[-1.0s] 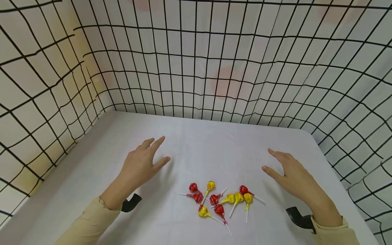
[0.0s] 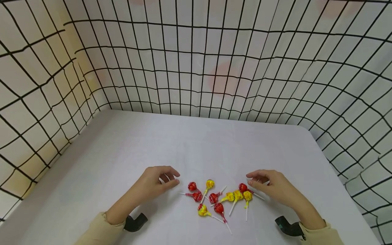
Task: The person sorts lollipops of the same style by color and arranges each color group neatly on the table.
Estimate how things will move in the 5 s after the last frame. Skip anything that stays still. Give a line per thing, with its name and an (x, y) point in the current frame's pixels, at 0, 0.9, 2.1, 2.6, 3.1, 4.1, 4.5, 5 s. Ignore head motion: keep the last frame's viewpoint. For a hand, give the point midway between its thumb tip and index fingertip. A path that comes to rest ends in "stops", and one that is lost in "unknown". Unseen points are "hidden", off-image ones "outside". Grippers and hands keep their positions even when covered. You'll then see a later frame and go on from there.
red lollipop: (244, 189) (244, 189) (244, 192) (246, 187) (250, 164) (246, 140) stops
left hand: (182, 180) (185, 190) (185, 191) (186, 191) (185, 191) (189, 189) (192, 186) (195, 186)
right hand: (249, 180) (246, 186) (246, 189) (248, 184) (253, 163) (251, 139) stops

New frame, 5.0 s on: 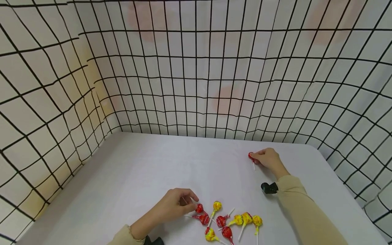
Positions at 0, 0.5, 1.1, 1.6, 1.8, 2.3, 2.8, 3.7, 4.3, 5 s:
right hand: (255, 156) (255, 156) (257, 157) (259, 158) (260, 159) (260, 170) (259, 188) (238, 224) (234, 231) (229, 234)

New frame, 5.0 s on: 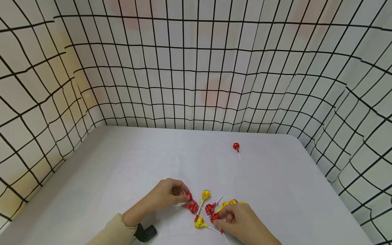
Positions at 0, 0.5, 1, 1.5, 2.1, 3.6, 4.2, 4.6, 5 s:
red lollipop: (189, 196) (189, 195) (189, 194) (189, 189) (192, 182) (217, 148) (225, 145) stops
left hand: (192, 197) (192, 198) (192, 195) (192, 191) (194, 182) (220, 149) (227, 146) stops

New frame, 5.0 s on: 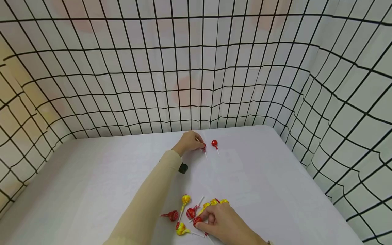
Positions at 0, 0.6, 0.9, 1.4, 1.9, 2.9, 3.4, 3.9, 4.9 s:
left hand: (207, 145) (207, 146) (207, 145) (205, 143) (201, 142) (188, 153) (182, 175) (177, 200) (176, 215)

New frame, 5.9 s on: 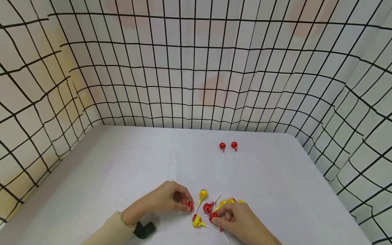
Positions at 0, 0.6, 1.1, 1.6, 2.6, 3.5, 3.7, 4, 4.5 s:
red lollipop: (213, 217) (214, 219) (216, 217) (225, 192) (208, 150) (208, 147) stops
right hand: (216, 220) (217, 223) (219, 219) (227, 192) (210, 150) (212, 147) stops

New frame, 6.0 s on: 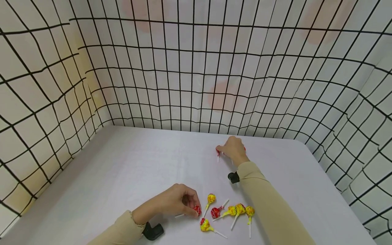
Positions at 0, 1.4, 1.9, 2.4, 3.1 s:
right hand: (223, 150) (224, 178) (223, 207) (221, 216) (218, 212)

